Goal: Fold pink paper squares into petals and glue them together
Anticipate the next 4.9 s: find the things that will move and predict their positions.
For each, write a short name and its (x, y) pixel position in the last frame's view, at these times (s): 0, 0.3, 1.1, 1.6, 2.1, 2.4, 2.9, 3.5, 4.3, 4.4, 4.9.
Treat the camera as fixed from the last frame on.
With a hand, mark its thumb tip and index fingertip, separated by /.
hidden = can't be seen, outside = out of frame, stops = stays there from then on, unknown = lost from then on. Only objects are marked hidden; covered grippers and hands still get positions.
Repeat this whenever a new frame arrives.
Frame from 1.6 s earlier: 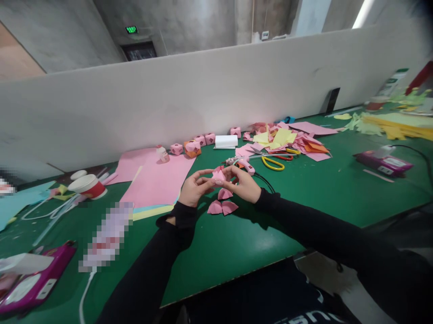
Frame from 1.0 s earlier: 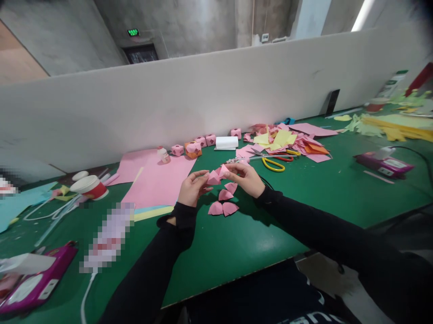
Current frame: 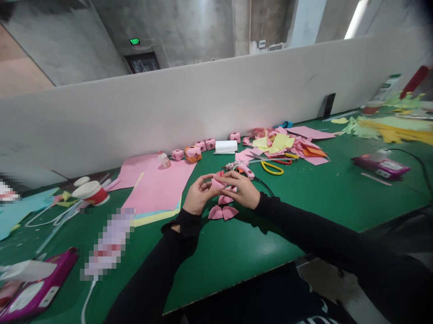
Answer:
right hand: (221, 190)/(213, 177) (219, 192)/(218, 171) (225, 176)/(226, 179) (224, 175)/(226, 180) (222, 178)/(224, 183) (221, 182)/(224, 185) (223, 180)/(223, 182) (222, 183)/(224, 186) (221, 184)/(220, 179) (221, 185)/(219, 180) (221, 186)/(223, 186)

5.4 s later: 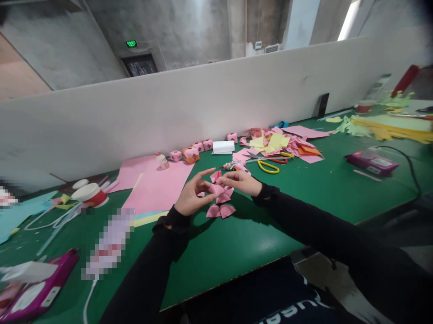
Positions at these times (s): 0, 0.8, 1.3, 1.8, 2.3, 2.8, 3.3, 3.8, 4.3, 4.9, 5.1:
pink folded paper petal: (216, 190) (220, 193) (217, 187) (216, 190) (213, 184) (213, 179) (212, 179) (214, 182) stops
left hand: (220, 196)/(215, 171) (222, 200)/(220, 172) (220, 194)/(215, 170) (221, 195)/(216, 172) (215, 188)/(210, 168) (213, 183)/(208, 170) (216, 183)/(206, 169) (219, 187)/(214, 173) (221, 189)/(218, 173) (222, 189)/(219, 173) (221, 188)/(216, 170)
right hand: (220, 181)/(218, 187) (220, 187)/(224, 192) (220, 178)/(221, 181) (216, 188)/(220, 191) (216, 185)/(219, 190) (216, 185)/(216, 186) (221, 178)/(216, 173) (219, 178)/(219, 180) stops

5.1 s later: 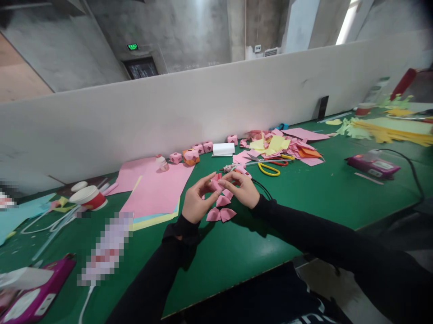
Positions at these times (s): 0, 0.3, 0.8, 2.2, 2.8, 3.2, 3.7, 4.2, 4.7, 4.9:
left hand: (222, 191)/(217, 173) (222, 190)/(216, 174) (218, 188)/(212, 173) (223, 195)/(212, 170) (218, 185)/(215, 180) (220, 187)/(212, 177) (213, 182)/(205, 173) (214, 183)/(206, 172) (215, 185)/(206, 172) (216, 187)/(205, 172)
right hand: (220, 182)/(220, 183) (220, 181)/(220, 183) (224, 178)/(220, 175) (221, 187)/(224, 193) (220, 184)/(222, 188) (220, 183)/(223, 189) (221, 177)/(220, 186) (217, 186)/(219, 191) (218, 183)/(220, 188) (219, 184)/(221, 188)

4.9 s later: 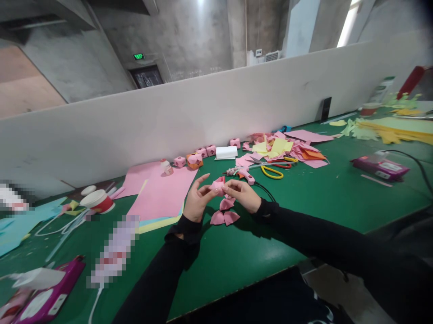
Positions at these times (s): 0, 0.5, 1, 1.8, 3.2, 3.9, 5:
pink folded paper petal: (217, 188) (217, 187) (215, 190) (216, 191) (220, 196) (216, 199) (214, 204)
left hand: (220, 190)/(209, 175) (221, 191)/(211, 175) (224, 193)/(215, 175) (219, 197)/(220, 176) (220, 193)/(213, 181) (217, 192)/(210, 188) (219, 185)/(218, 177)
right hand: (222, 188)/(224, 191) (222, 189)/(224, 192) (225, 190)/(218, 183) (221, 195)/(221, 192) (223, 196)/(225, 196) (227, 180)/(224, 183) (229, 178)/(226, 180)

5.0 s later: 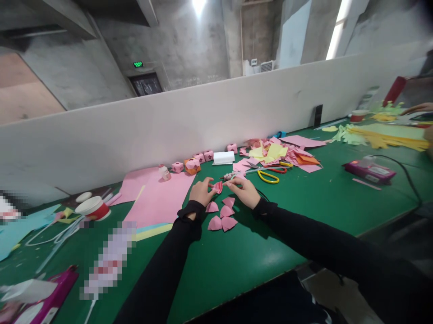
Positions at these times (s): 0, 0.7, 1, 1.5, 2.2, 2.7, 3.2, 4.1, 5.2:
left hand: (217, 190)/(215, 182) (216, 193)/(209, 183) (214, 191)/(212, 184) (213, 190)/(210, 183) (210, 190)/(203, 184) (213, 190)/(210, 186) (223, 197)/(212, 183) (216, 192)/(213, 186) (221, 196)/(214, 192)
right hand: (227, 183)/(223, 185) (220, 193)/(216, 181) (219, 198)/(215, 187) (220, 196)/(215, 187) (221, 190)/(219, 182) (219, 194)/(217, 184) (220, 197)/(215, 187) stops

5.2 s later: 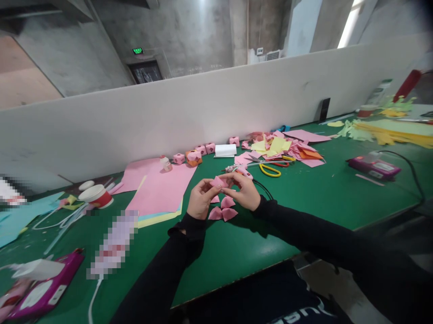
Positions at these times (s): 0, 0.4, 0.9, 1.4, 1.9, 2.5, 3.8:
left hand: (222, 186)/(215, 183) (220, 188)/(215, 180) (214, 181)/(212, 176) (212, 180)/(212, 176) (211, 180)/(211, 179) (217, 183)/(216, 180) (220, 186)/(215, 180)
right hand: (220, 189)/(218, 178) (220, 189)/(218, 177) (225, 180)/(221, 173) (222, 183)/(221, 184) (220, 186)/(220, 188) (224, 179)/(225, 183) (226, 176)/(220, 184)

